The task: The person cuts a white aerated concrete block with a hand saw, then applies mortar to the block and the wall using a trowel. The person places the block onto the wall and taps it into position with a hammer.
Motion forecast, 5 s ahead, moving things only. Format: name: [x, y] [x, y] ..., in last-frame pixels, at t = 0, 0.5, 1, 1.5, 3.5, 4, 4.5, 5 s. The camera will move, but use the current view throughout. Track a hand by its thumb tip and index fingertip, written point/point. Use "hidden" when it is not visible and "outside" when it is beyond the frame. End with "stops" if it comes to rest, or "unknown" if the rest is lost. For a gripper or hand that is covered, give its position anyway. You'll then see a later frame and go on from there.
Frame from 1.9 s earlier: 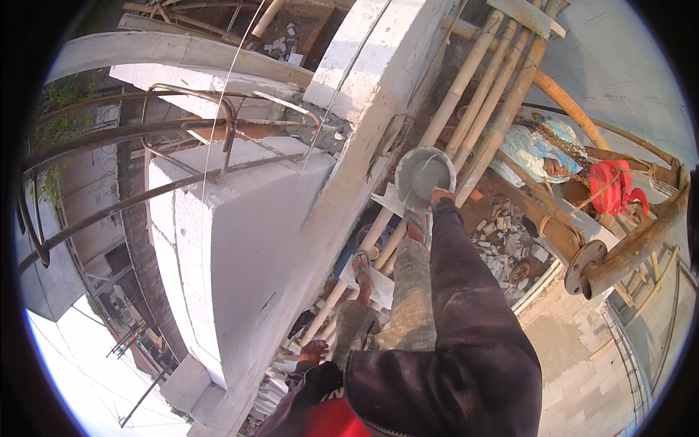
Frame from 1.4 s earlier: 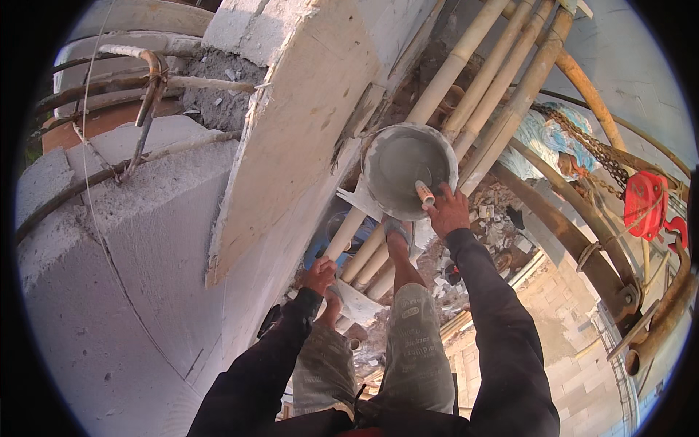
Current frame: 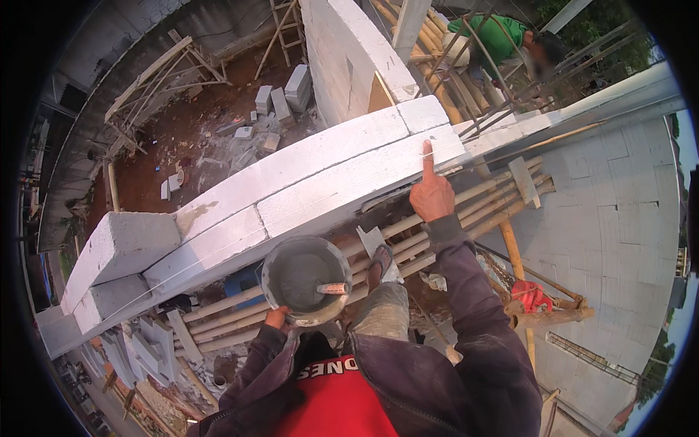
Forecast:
gray mortar bucket: [306, 280] [245, 310] [202, 360] [165, 361] [177, 371] [170, 373] stops
oval-bladed trowel: [323, 290] [258, 310] [211, 358] [154, 366] [181, 371] [177, 370] [176, 376] [172, 370]
left hand: [289, 310]/[288, 305] [248, 342]/[250, 337] [227, 384]/[223, 378] [190, 380]/[186, 376] [201, 390]/[199, 385] [196, 394]/[192, 389] [192, 394]/[186, 388] [191, 394]/[185, 387]
right hand: [422, 186]/[434, 142] [294, 267]/[293, 258] [209, 349]/[204, 338] [147, 348]/[145, 346] [173, 365]/[171, 354] [171, 367]/[172, 355] [165, 368]/[169, 357] [165, 366]/[169, 355]

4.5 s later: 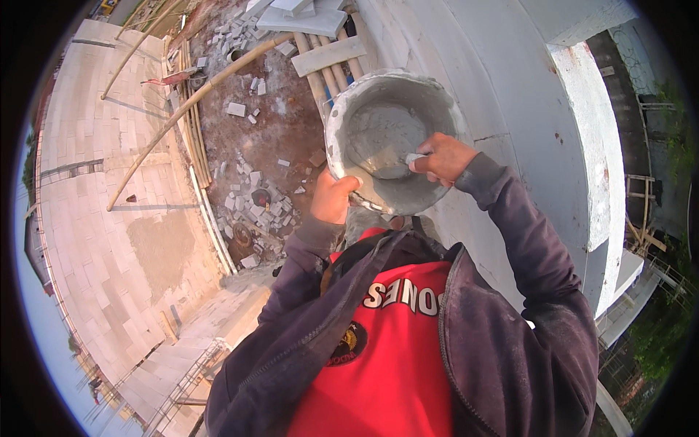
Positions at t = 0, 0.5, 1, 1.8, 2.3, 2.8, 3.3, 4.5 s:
oval-bladed trowel: [391, 162] [403, 159] [400, 171] [407, 173] [407, 118] [411, 153] [402, 145] [417, 115]
left hand: [356, 181]/[359, 163] [357, 182]/[362, 163] [358, 182]/[363, 162] [357, 180]/[361, 162] [357, 176]/[361, 158] [351, 166]/[356, 142] [356, 167]/[358, 147] [364, 171]/[367, 151]
right hand: [417, 157]/[426, 162] [420, 158]/[430, 166] [420, 159]/[429, 165] [425, 172]/[433, 169] [432, 143]/[434, 136] [452, 157]/[444, 140] [424, 158]/[431, 151] [436, 150]/[441, 141]

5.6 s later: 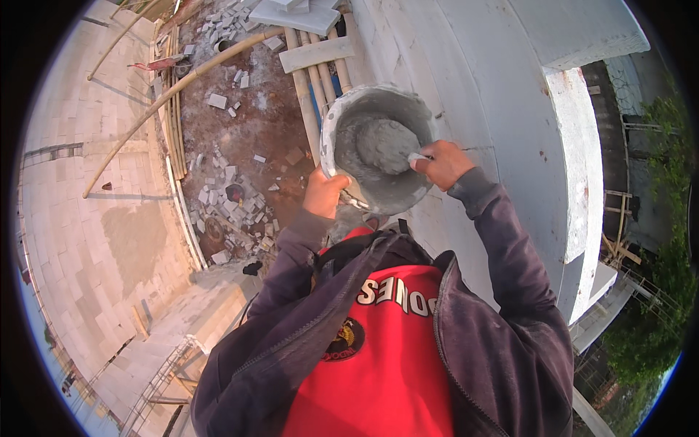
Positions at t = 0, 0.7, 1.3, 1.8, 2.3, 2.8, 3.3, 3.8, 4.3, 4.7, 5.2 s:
gray mortar bucket: [379, 149] [391, 142] [393, 148] [414, 130] [345, 88] [360, 77] [308, 95] [244, 116] [270, 113] [322, 111] [367, 112]
oval-bladed trowel: [393, 149] [393, 163] [392, 163] [469, 157] [549, 191] [640, 253] [647, 164] [627, 72] outside [600, 57] [621, 121]
left hand: [346, 178]/[347, 164] [351, 171]/[357, 150] [355, 172]/[357, 147] [363, 166]/[361, 144] [362, 107]/[362, 106] [363, 106]/[361, 106] [274, 125]/[274, 123] [214, 151]/[216, 151] [240, 147]/[243, 146] [292, 136]/[292, 136] [336, 136]/[333, 134]
right hand: [413, 168]/[423, 167] [417, 170]/[424, 166] [421, 181]/[429, 180] [487, 194]/[470, 201] [526, 228]/[507, 238] [622, 277]/[602, 276] [653, 201]/[634, 203] [582, 2]/[574, 5] [583, 21]/[573, 14] [599, 95]/[594, 99] [603, 175]/[607, 168]

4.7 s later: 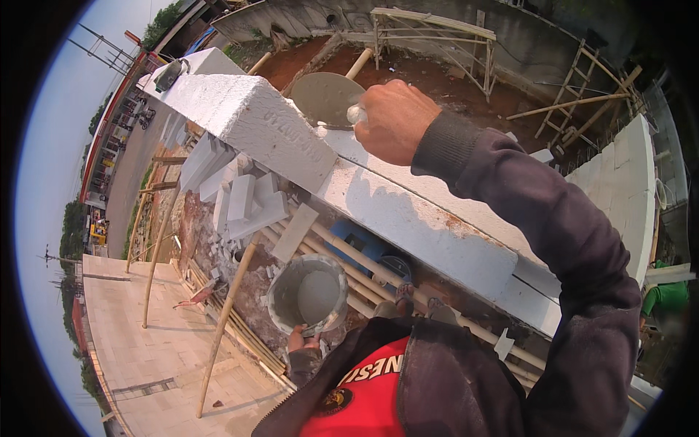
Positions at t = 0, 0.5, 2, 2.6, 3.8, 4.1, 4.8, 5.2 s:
gray mortar bucket: [308, 295] [325, 281] [343, 289] [338, 283] [304, 274] [291, 292] [306, 305] [327, 276]
oval-bladed trowel: [331, 103] [402, 115] [474, 139] [359, 104] [417, 178] [354, 62] [265, 90] [352, 100]
left hand: [301, 325]/[303, 324] [318, 312]/[319, 310] [342, 329]/[334, 315] [338, 320]/[332, 312] [296, 308]/[297, 302] [288, 322]/[290, 317] [299, 320]/[302, 318] [324, 301]/[326, 300]
right hand: [371, 129]/[382, 128] [448, 185]/[457, 160] [503, 220]/[513, 190] [366, 108]/[375, 95] [521, 259]/[497, 239] [408, 76]/[419, 93] [301, 101]/[308, 97] [380, 119]/[380, 103]

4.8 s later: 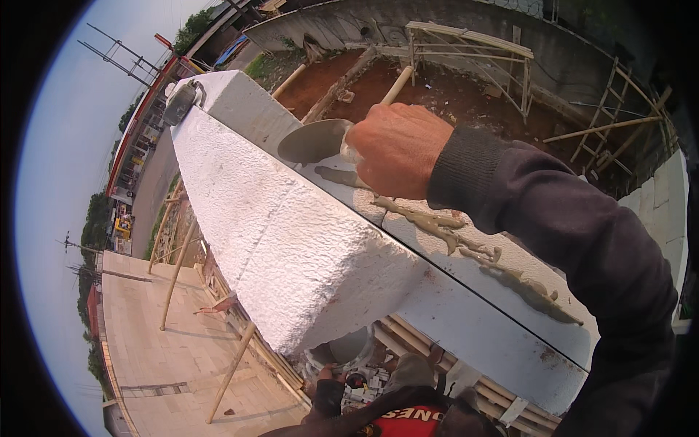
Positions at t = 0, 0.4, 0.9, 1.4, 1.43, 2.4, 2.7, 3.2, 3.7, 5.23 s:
gray mortar bucket: [341, 347] [367, 321] [384, 333] [389, 341] [389, 341] [351, 325] [331, 326] [311, 342] [284, 321] [328, 255]
oval-bladed trowel: [321, 142] [462, 194] [590, 304] [636, 299] [631, 304] [395, 390] [342, 358] [334, 310] [315, 246] [319, 249]
left hand: [333, 363]/[336, 360] [361, 347]/[363, 344] [373, 366]/[373, 360] [379, 374]/[377, 370] [380, 374]/[377, 371] [357, 343]/[363, 343] [339, 338]/[345, 337] [311, 367]/[314, 364] [285, 341]/[288, 339] [318, 256]/[324, 258]
right hand: [375, 166]/[382, 157] [501, 235]/[499, 204] [602, 358]/[614, 329] [606, 374]/[621, 347] [605, 373]/[621, 345] [422, 415]/[429, 400] [367, 382]/[381, 376] [360, 329]/[373, 340] [332, 253]/[341, 261] [322, 260]/[327, 264]

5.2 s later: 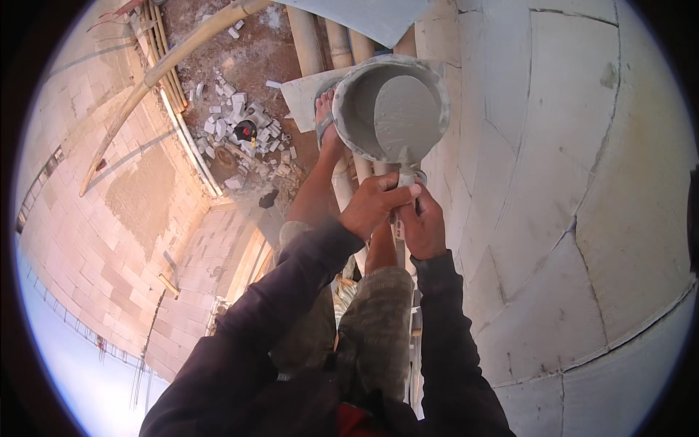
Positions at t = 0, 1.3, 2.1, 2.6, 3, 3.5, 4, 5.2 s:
oval-bladed trowel: [406, 129] [381, 83] [475, 127] [464, 95] [478, 72] [491, 57] [506, 27] [471, 10]
short white concrete block: outside outside outside outside outside [82, 169] hidden [351, 198]
left hand: [408, 189]/[412, 189] [394, 149]/[392, 137] [278, 3]/[281, 7] outside outside [165, 197]/[129, 186] [340, 273]/[345, 260] [266, 31]/[263, 35]
right hand: [404, 193]/[399, 188] [384, 179]/[377, 154] [445, 199]/[449, 189] [430, 162]/[435, 152] [459, 122]/[452, 127] [476, 139]/[478, 130] [494, 120]/[494, 105] [450, 75]/[454, 66]

